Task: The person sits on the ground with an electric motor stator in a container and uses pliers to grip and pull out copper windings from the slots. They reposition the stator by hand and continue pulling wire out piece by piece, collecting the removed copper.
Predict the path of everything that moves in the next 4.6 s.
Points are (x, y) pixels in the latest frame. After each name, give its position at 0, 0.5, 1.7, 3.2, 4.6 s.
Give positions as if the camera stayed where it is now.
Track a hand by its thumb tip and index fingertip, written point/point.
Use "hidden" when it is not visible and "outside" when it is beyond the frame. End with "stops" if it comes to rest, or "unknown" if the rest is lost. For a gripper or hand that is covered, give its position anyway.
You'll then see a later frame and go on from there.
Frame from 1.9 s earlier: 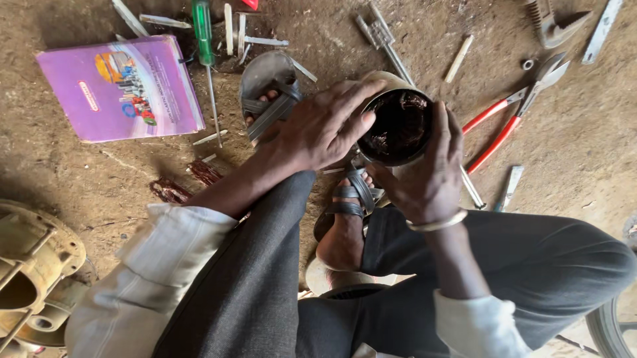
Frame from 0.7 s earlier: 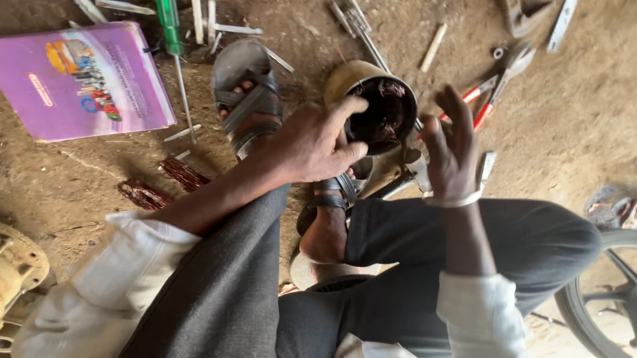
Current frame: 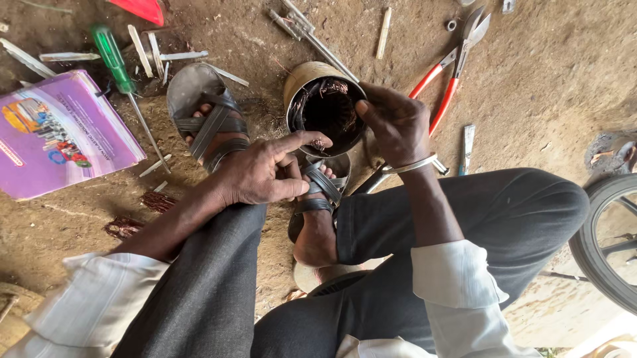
motor stator with copper windings in a cylindrical metal casing: (324, 107) (320, 111) (350, 100) (396, 292) (326, 129)
left hand: (305, 189)/(326, 140) (305, 172)/(322, 141) (360, 121)/(342, 106) (274, 352)/(207, 316) (331, 100)/(336, 96)
right hand: (361, 106)/(359, 87) (353, 108)/(355, 89) (374, 102)/(373, 84) (423, 227)/(430, 203) (368, 161)/(372, 168)

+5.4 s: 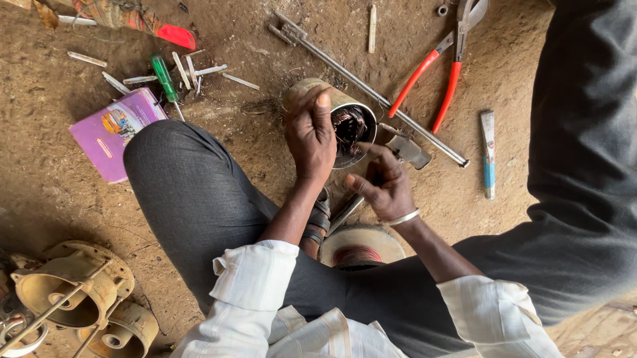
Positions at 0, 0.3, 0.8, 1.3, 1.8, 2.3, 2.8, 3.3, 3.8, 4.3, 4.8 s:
motor stator with copper windings in a cylindrical metal casing: (336, 124) (327, 125) (335, 120) (336, 124) (334, 127) (333, 127) (340, 123) (335, 118) (305, 117) (307, 118) (308, 122)
left hand: (323, 97)/(331, 92) (296, 97)/(307, 92) (321, 105)/(329, 98) (319, 101)/(328, 95) (319, 104)/(327, 97) (316, 102)/(323, 97) (320, 92)/(329, 93) (312, 84)/(324, 92) (248, 93)/(274, 89) (334, 150)/(316, 111) (312, 167)/(322, 146)
right hand: (346, 181)/(357, 148) (329, 201)/(332, 165) (345, 199)/(353, 158) (342, 207)/(349, 168) (342, 206)/(347, 172) (338, 196)/(356, 160) (352, 152)/(384, 112) (363, 141)/(384, 115) (358, 153)/(364, 152) (347, 170)/(366, 121) (312, 168)/(350, 113)

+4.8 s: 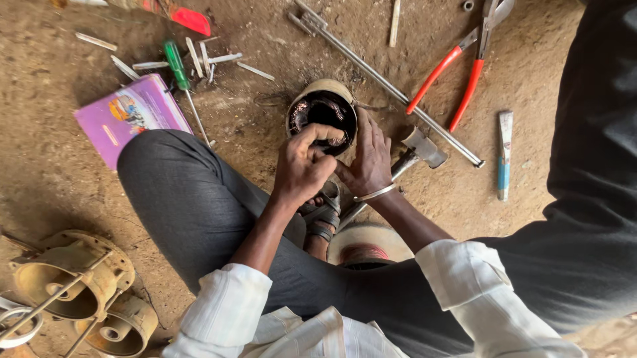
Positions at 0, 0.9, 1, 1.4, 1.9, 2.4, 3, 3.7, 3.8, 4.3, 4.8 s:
motor stator with copper windings in a cylindrical metal casing: (322, 115) (331, 122) (341, 126) (355, 128) (355, 131) (355, 132) (331, 116) stops
left hand: (326, 162)/(337, 140) (323, 93)/(328, 92) (339, 106)/(338, 100) (375, 132)/(368, 119) (372, 134)/(365, 120) (366, 129)/(360, 116) (288, 74)/(302, 67) (346, 140)/(351, 127) (347, 141)/(350, 129) (347, 138)/(354, 126) (347, 129)/(350, 118)
right hand: (324, 163)/(365, 108) (344, 169)/(352, 131) (350, 177)/(359, 143) (364, 230)/(382, 173) (366, 220)/(382, 174) (379, 184)/(378, 176) (368, 126)/(366, 126) (358, 142)/(371, 124) (359, 142)/(372, 123) (357, 141)/(367, 126) (362, 135)/(369, 120)

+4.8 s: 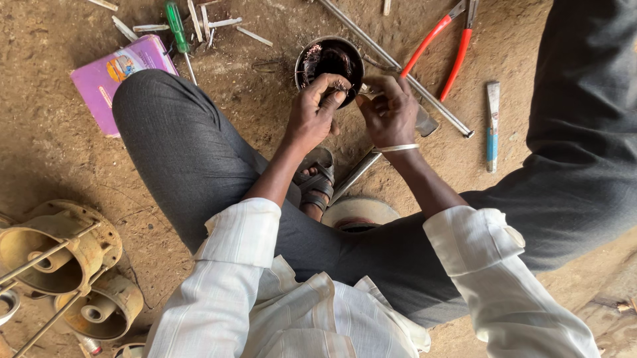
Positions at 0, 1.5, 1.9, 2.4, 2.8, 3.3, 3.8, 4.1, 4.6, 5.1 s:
left hand: (343, 91)/(346, 83) (348, 91)/(352, 83) (348, 90)/(352, 84) (352, 95)/(352, 89) (352, 90)/(352, 87) (351, 85)/(351, 84) (356, 93)/(355, 91) (350, 86)/(349, 86) stops
right hand: (358, 100)/(365, 85) (377, 98)/(381, 98) (382, 93)/(381, 92) (363, 95)/(371, 92) (380, 82)/(376, 92) (379, 85)/(377, 88) (371, 80)/(375, 85) (374, 82)/(377, 87) (375, 87)/(375, 87) (375, 86)/(372, 95)

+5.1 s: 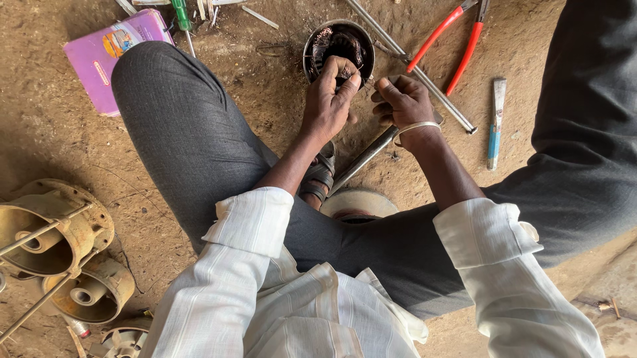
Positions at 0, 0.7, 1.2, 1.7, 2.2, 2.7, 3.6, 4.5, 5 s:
left hand: (357, 73)/(356, 73) (355, 77)/(354, 73) (354, 84)/(359, 66) stops
right hand: (381, 76)/(377, 86) (362, 85)/(369, 84) (369, 78)/(375, 77) (367, 80)/(374, 71) (357, 84)/(364, 72) (362, 76)/(366, 69) (354, 84)/(360, 71) (374, 78)/(380, 82) (354, 89)/(355, 69)

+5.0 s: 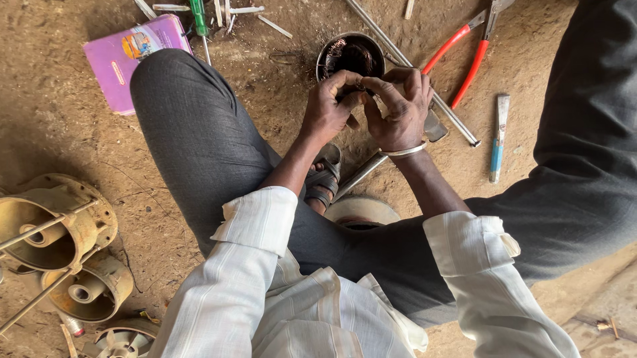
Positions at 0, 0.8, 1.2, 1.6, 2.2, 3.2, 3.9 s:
left hand: (364, 94)/(366, 82) (363, 94)/(366, 83) (365, 95)/(365, 83) (363, 94)/(365, 85) (365, 96)/(365, 82) (350, 97)/(350, 72) (351, 119)/(351, 106)
right hand: (364, 98)/(366, 80) (362, 102)/(369, 83) (366, 100)/(379, 89) (364, 97)/(372, 88) (377, 96)/(388, 84) (376, 89)/(385, 85) (384, 108)/(384, 94)

